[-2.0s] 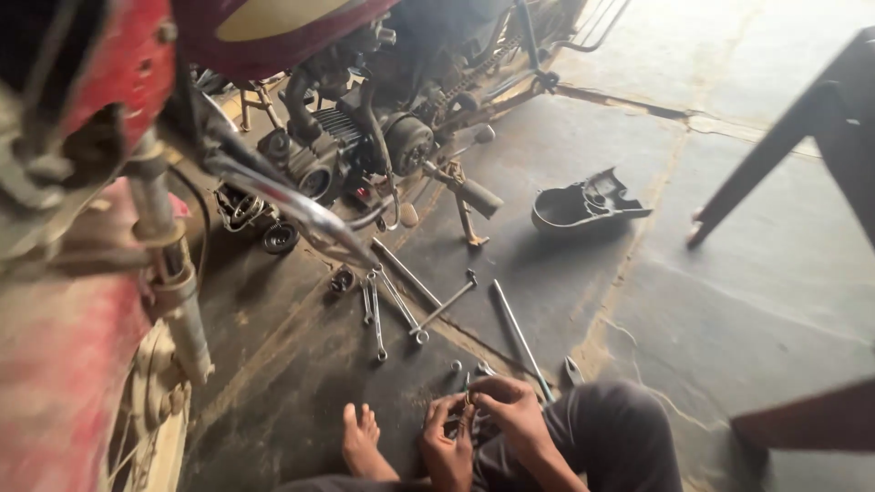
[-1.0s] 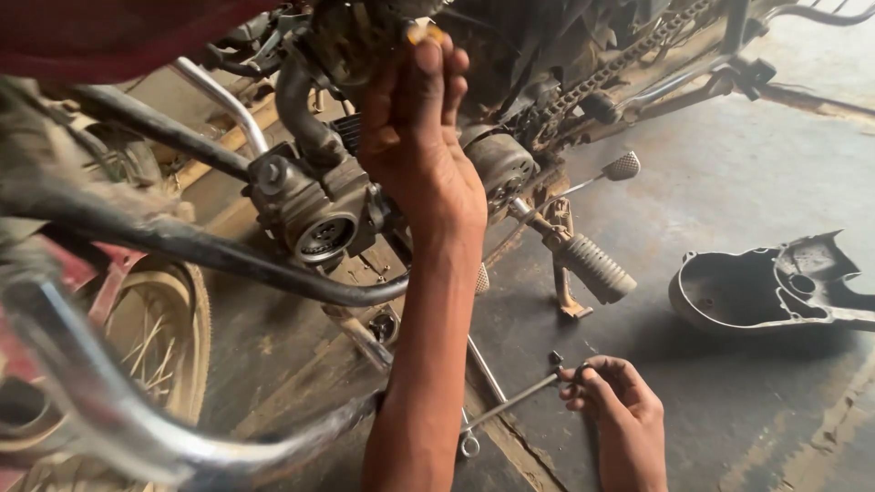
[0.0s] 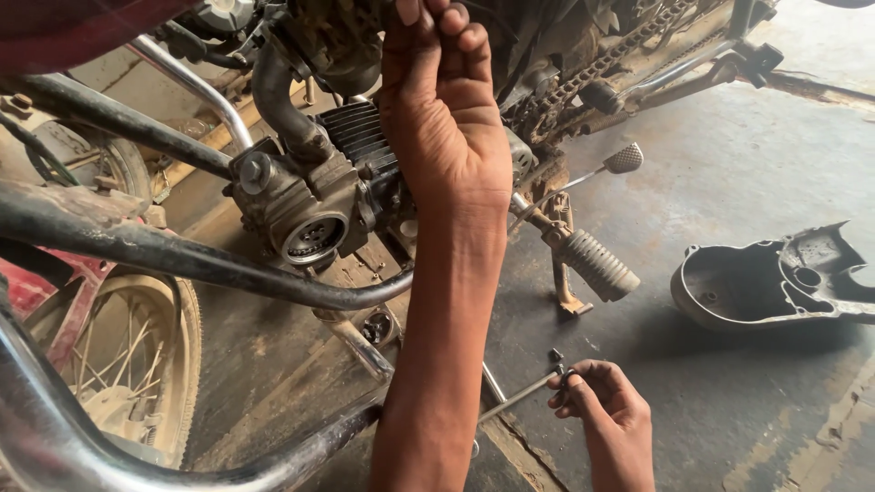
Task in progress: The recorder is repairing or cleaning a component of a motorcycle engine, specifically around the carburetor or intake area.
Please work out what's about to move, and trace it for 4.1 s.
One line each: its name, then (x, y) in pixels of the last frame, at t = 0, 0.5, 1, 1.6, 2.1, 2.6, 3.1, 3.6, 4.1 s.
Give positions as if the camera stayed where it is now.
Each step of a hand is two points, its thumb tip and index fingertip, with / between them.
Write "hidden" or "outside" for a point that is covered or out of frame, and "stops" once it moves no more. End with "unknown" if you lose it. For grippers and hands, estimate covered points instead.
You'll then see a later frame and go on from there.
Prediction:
left hand: (419, 25)/(418, 14) (426, 27)/(425, 25) (412, 17)/(416, 19) (414, 13)/(425, 19) (410, 23)/(432, 25) (430, 29)/(432, 26) (419, 22)/(431, 30) (410, 28)/(409, 21) (415, 20)/(408, 9)

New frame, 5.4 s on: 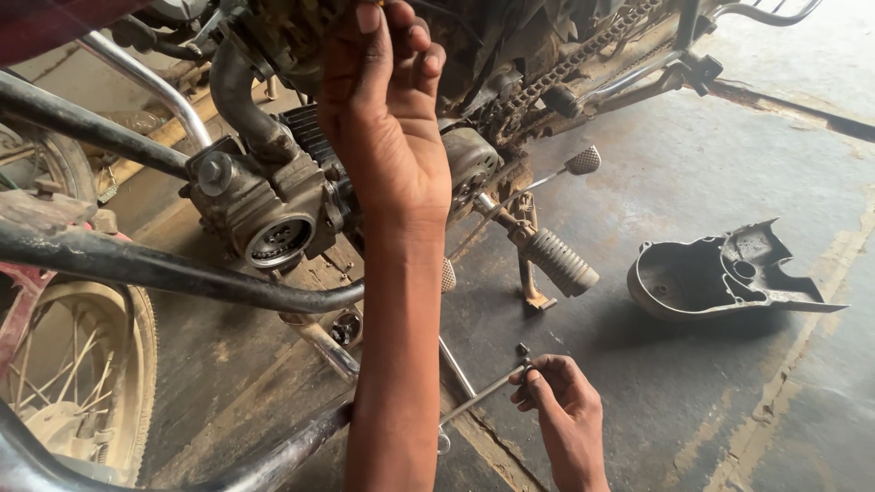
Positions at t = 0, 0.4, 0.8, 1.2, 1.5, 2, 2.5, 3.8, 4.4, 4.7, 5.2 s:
left hand: (367, 26)/(375, 23) (367, 28)/(366, 11) (373, 28)/outside (377, 22)/(363, 3) (374, 21)/(360, 4) (390, 20)/(376, 15) (393, 18)/(396, 17) (405, 54)/(388, 24) (368, 491)/(341, 450) (240, 403)/(204, 408) (223, 379)/(167, 412)
right hand: (532, 374)/(527, 368) (530, 374)/(526, 369) (528, 374)/(524, 370) (527, 372)/(522, 370) (528, 373)/(524, 368) (529, 373)/(525, 368) (528, 375)/(524, 370) (528, 374)/(524, 370) (517, 369)/(514, 358) (455, 187)/(445, 169) (393, 37)/(397, 17)

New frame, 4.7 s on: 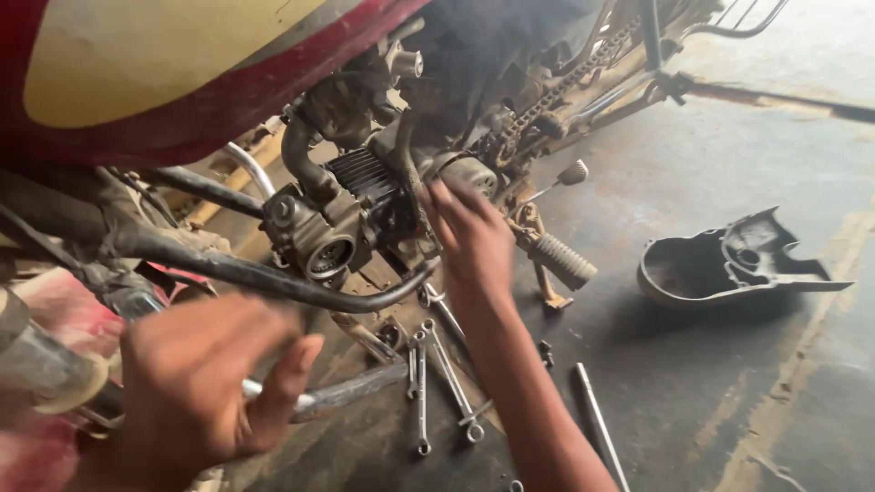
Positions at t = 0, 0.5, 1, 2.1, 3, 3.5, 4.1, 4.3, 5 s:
left hand: (309, 331)/(287, 340) (298, 318)/(263, 349) (275, 335)/(259, 353) (224, 369)/(228, 389) (272, 380)/(268, 391) (425, 177)/(434, 166) (415, 112)/(402, 97) (408, 103)/(383, 88) (414, 100)/(399, 88)
right hand: (448, 198)/(440, 186) (388, 97)/(391, 82) (385, 96)/(387, 80) (376, 107)/(378, 89) (426, 76)/(426, 88) (458, 98)/(442, 95) (461, 91)/(441, 104) (465, 69)/(441, 90) (440, 57)/(421, 84)

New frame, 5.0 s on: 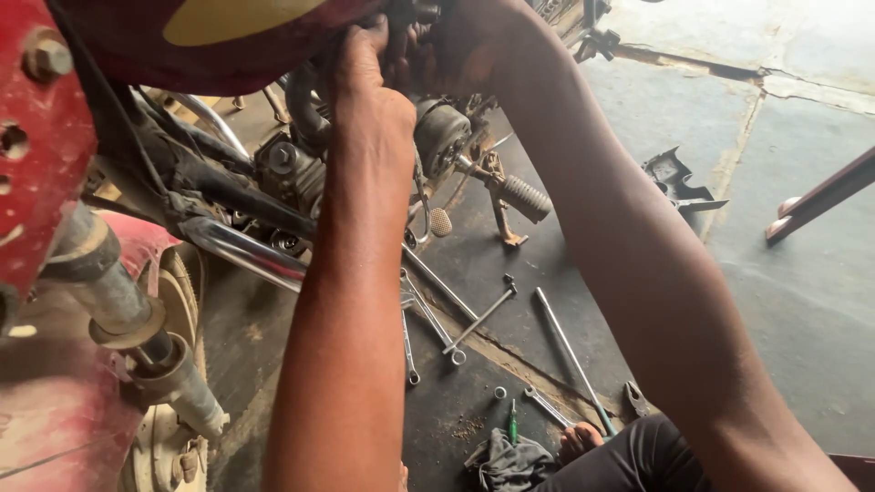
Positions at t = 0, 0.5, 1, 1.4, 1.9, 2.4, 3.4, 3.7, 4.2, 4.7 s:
small metal sediment cup: (500, 394) (500, 394) (500, 394) (500, 394) (500, 394) (490, 323) (447, 37) (450, 30) hidden hidden
left hand: (402, 44)/(384, 30) (404, 26)/(381, 14) (392, 12)/(376, 24) (391, 6)/(382, 37) unknown
right hand: outside/(410, 27) outside/(414, 29) outside/(419, 19) (418, 24)/(412, 48) unknown

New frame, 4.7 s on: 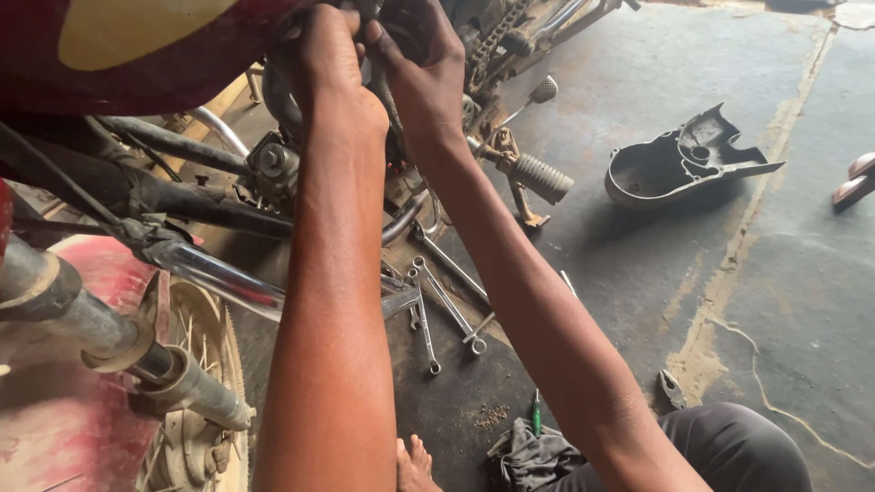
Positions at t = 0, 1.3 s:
left hand: (348, 14)/(322, 6) (327, 28)/(320, 33)
right hand: (367, 27)/(378, 1) (394, 4)/(391, 3)

